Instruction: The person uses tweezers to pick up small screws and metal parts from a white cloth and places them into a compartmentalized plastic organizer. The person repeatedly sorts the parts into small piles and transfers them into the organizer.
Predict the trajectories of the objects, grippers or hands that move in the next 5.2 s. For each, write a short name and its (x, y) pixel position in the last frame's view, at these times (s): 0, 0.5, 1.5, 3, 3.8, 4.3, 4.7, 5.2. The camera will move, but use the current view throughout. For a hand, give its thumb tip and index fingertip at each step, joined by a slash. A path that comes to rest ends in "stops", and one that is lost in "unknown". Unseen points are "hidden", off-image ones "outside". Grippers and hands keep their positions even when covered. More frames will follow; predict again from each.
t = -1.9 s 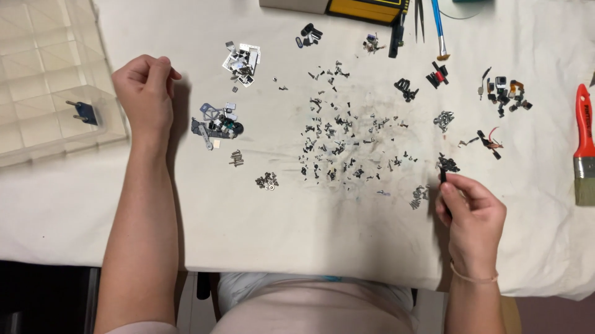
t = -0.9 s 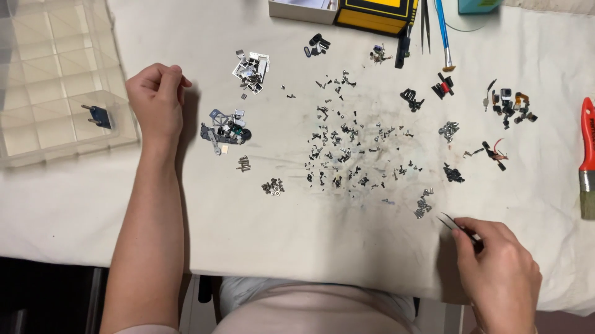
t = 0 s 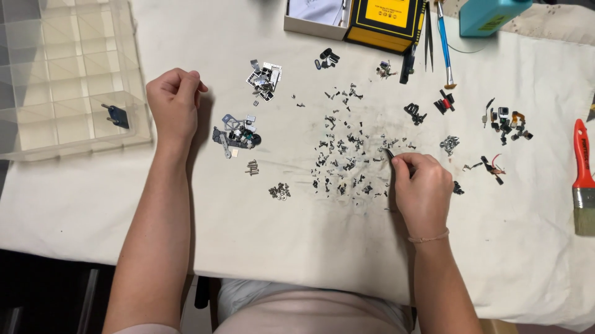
black curved tweezers: (397, 161) (464, 217) (452, 217) (421, 152) (463, 205) (447, 217) (456, 197) (427, 156)
right hand: (399, 160)/(397, 160) (462, 217)/(459, 213) (451, 220)/(446, 213) (421, 154)/(417, 147) (462, 205)/(456, 201) (447, 220)/(445, 216) (448, 199)/(447, 184) (427, 158)/(422, 149)

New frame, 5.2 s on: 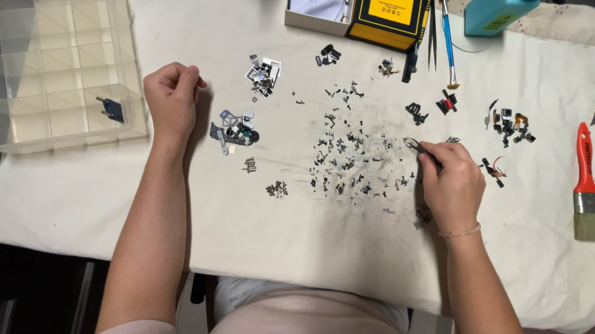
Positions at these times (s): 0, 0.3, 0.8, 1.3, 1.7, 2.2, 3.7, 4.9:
black curved tweezers: (426, 154) (425, 153) (315, 193) (360, 173) (372, 169) (348, 152) (423, 206) (446, 208)
right hand: (425, 155)/(421, 147) (426, 155)/(422, 149) (319, 194)/(311, 190) (358, 174)/(354, 163) (372, 171)/(367, 162) (349, 151)/(342, 143) (422, 207)/(422, 195) (443, 210)/(444, 203)

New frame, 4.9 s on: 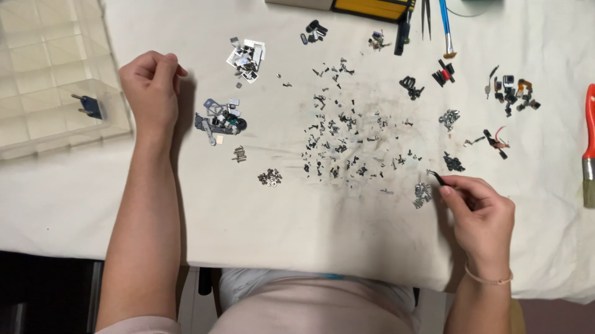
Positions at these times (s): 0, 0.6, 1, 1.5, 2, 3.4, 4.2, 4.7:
black curved tweezers: (447, 186) (443, 197) (450, 196) (431, 190) (359, 150) (397, 164) (366, 146) (409, 164)
right hand: (445, 188)/(445, 180) (448, 202)/(442, 198) (451, 198)/(445, 195) (428, 190)/(426, 179) (363, 150)/(355, 142) (392, 165)/(393, 154) (363, 148)/(366, 140) (401, 163)/(403, 158)

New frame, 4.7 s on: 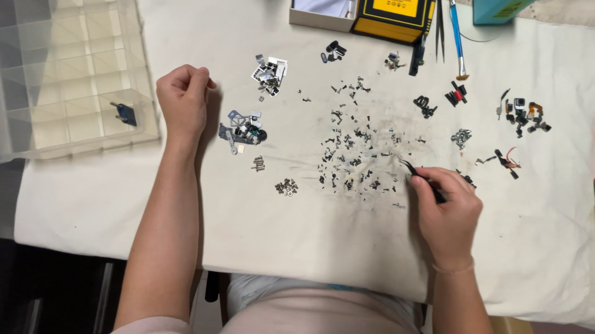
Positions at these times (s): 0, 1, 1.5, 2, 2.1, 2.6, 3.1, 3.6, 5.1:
black curved tweezers: (422, 179) (488, 219) (395, 150) (390, 149) (391, 148) (392, 150) (399, 158) (397, 157) (363, 188)
right hand: (414, 177)/(417, 172) (486, 219)/(483, 213) (391, 149)/(387, 146) (390, 148)/(384, 147) (392, 147)/(386, 146) (394, 149)/(385, 151) (395, 154)/(396, 149) (397, 154)/(391, 156) (362, 187)/(357, 183)

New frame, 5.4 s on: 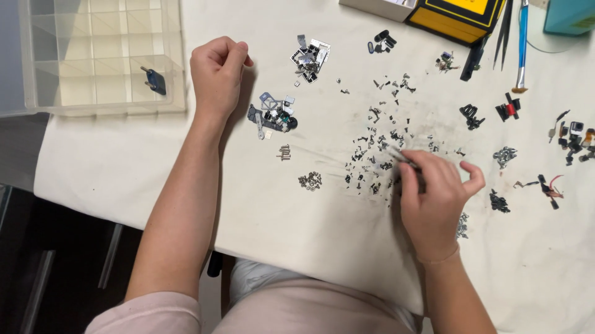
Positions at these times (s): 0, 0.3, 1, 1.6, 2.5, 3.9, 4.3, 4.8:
black curved tweezers: (407, 162) (399, 128) (466, 128) (512, 181) (433, 88) (415, 93) (422, 92) (414, 93)
right hand: (406, 162)/(401, 160) (400, 126)/(395, 123) (469, 131)/(467, 118) (512, 180)/(511, 171) (436, 90)/(430, 84) (414, 93)/(412, 86) (421, 90)/(419, 86) (418, 94)/(417, 89)

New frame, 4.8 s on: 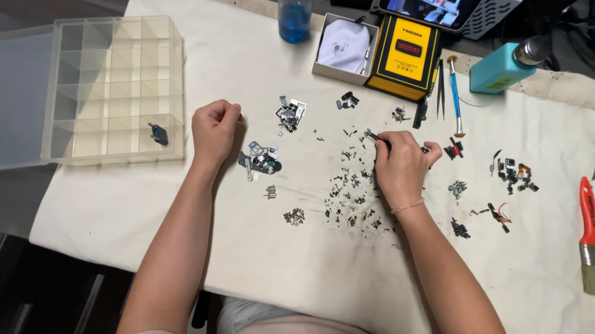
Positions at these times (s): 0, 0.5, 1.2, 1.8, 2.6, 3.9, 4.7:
black curved tweezers: (377, 140) (462, 229) (456, 218) (375, 143) (435, 201) (474, 260) (376, 171)
right hand: (380, 141)/(379, 137) (459, 228)/(455, 231) (449, 214)/(452, 204) (374, 149)/(379, 144) (432, 202)/(434, 195) (465, 258)/(466, 253) (378, 168)/(371, 168)

